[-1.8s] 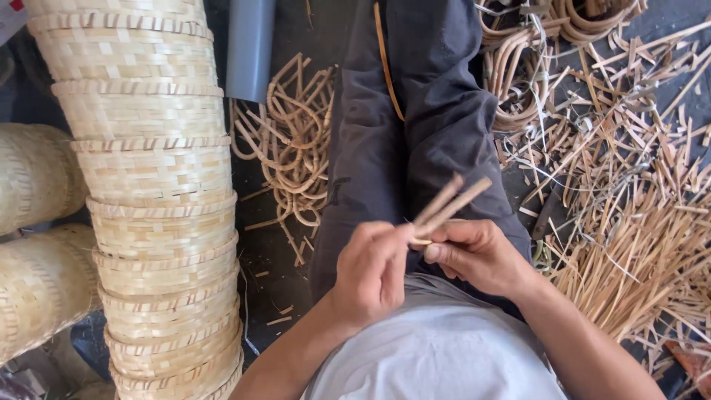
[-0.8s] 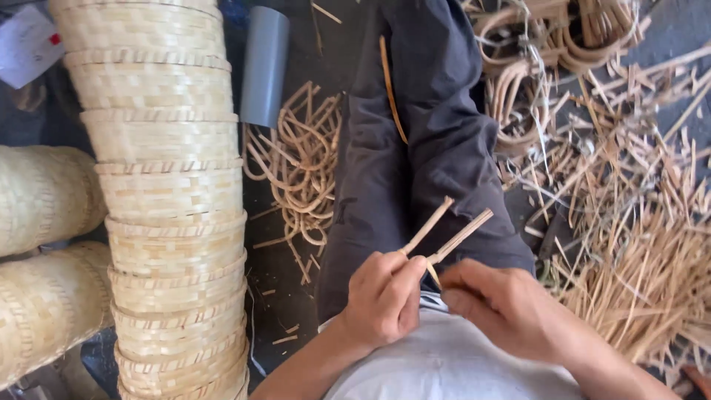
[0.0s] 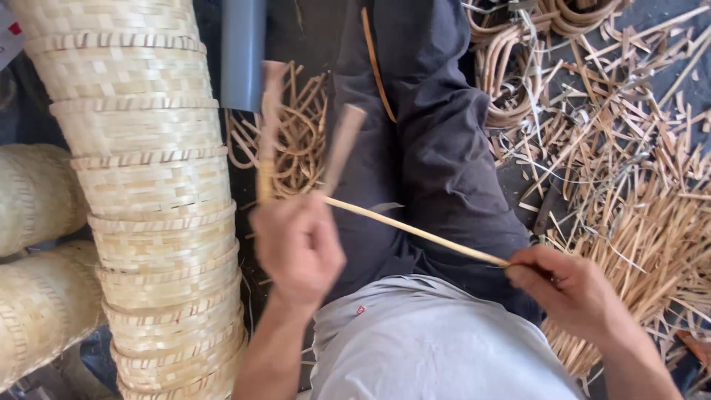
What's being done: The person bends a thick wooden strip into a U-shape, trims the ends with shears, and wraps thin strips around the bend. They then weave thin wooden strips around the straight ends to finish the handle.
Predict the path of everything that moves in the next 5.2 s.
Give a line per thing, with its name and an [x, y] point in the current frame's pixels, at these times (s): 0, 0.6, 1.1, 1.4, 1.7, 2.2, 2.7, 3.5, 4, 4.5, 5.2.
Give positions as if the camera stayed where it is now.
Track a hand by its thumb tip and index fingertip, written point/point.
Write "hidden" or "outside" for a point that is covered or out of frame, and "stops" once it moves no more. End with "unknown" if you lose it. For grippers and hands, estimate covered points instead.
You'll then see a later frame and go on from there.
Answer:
U-shaped wooden handle: [294, 200] [393, 257] [409, 278] [411, 277] [409, 282] [408, 281] [405, 277] [401, 280] [401, 278] [408, 279] [406, 279]
thin pale wrapping strip: [417, 232] [529, 150] [437, 136] [435, 128] [402, 177] [479, 171] [379, 189] [377, 202] [362, 218] [473, 167] [468, 162]
left hand: [319, 202]/[319, 199] [377, 224]/[386, 222] [403, 245]/[408, 243] [408, 246]/[409, 245] [406, 245]/[409, 248] [405, 246]/[410, 247] [407, 243]/[411, 247] [404, 249]/[408, 244] [403, 258]/[410, 252] stops
right hand: [513, 273]/[510, 265] [563, 294]/[552, 303] [427, 214]/[416, 215] [428, 195]/[429, 198] [419, 241]/[428, 237] [474, 208]/[487, 214] [423, 266]/[417, 235] [428, 264]/[428, 245] [419, 258]/[417, 239] [461, 189]/[459, 193] [450, 217]/[444, 215]

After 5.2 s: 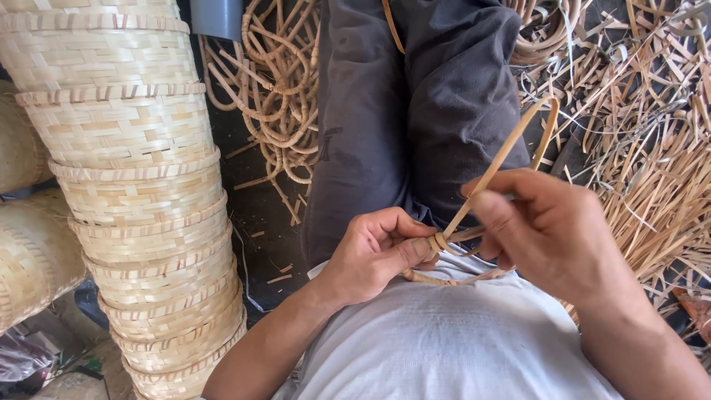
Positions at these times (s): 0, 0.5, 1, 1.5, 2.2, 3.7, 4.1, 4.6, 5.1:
U-shaped wooden handle: [424, 264] [421, 264] [433, 273] [423, 264] [442, 260] [449, 240] [444, 233] [442, 219] [439, 209]
thin pale wrapping strip: [513, 139] [490, 171] [399, 304] [392, 307] [405, 304] [460, 252] [451, 258] [428, 237] [423, 241]
left hand: [424, 244]/[433, 239] [425, 239]/[432, 237] [431, 241]/[436, 240] [425, 236]/[432, 237] [436, 251]/[444, 249] [448, 269]/[452, 227] [438, 254]/[441, 243] [422, 229]/[437, 218] [415, 211]/[429, 201]
right hand: [483, 201]/[475, 198] [477, 255]/[464, 235] outside [446, 310]/[472, 275] [489, 287]/[491, 292] [474, 271]/[494, 292] [458, 284]/[476, 292] [455, 236]/[462, 233] [453, 253]/[458, 219]

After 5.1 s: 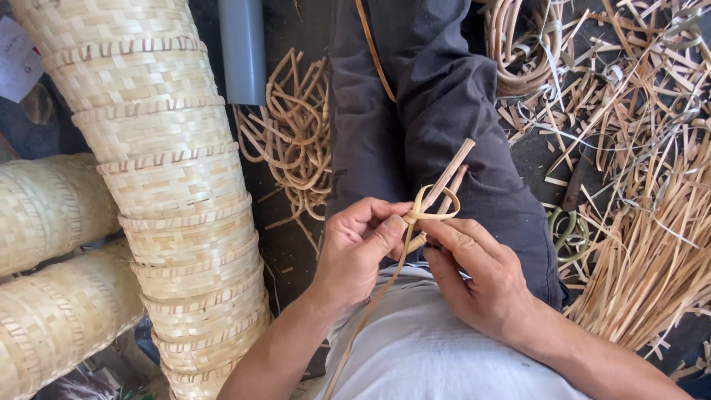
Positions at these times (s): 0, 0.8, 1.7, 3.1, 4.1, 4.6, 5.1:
U-shaped wooden handle: [420, 217] [436, 230] [429, 226] [437, 192] [435, 302] [433, 306] [422, 304]
thin pale wrapping strip: [405, 244] [445, 227] [426, 231] [440, 192] [456, 327] [467, 318] [463, 331]
left hand: [398, 220]/[411, 211] [424, 243]/[430, 235] [411, 231]/[420, 222] [411, 270]/[398, 233] [398, 327]/[423, 324] [394, 326]/[416, 329] [389, 328]/[408, 330]
right hand: [432, 253]/[428, 220] [443, 253]/[449, 240] [440, 246]/[437, 246] [473, 201]/[456, 188] [498, 331]/[513, 314] [547, 328]/[544, 291] [521, 343]/[532, 339]

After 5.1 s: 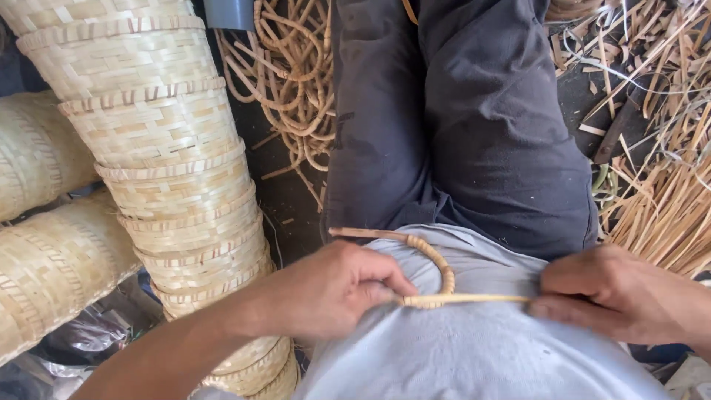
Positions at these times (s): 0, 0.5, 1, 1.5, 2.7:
U-shaped wooden handle: [431, 272] [434, 269] [439, 264] [448, 222] [357, 163]
thin pale wrapping strip: [472, 298] [431, 287] [440, 287] [462, 231] hidden
left hand: [394, 299]/[415, 301] [400, 292]/[411, 283] [427, 308]/[409, 284] [426, 245]/[385, 218] [302, 113]/[331, 133]
right hand: [535, 311]/[548, 307] [448, 297]/[477, 288] [462, 296]/[497, 287] [469, 246]/[454, 245] [345, 194]/[368, 189]

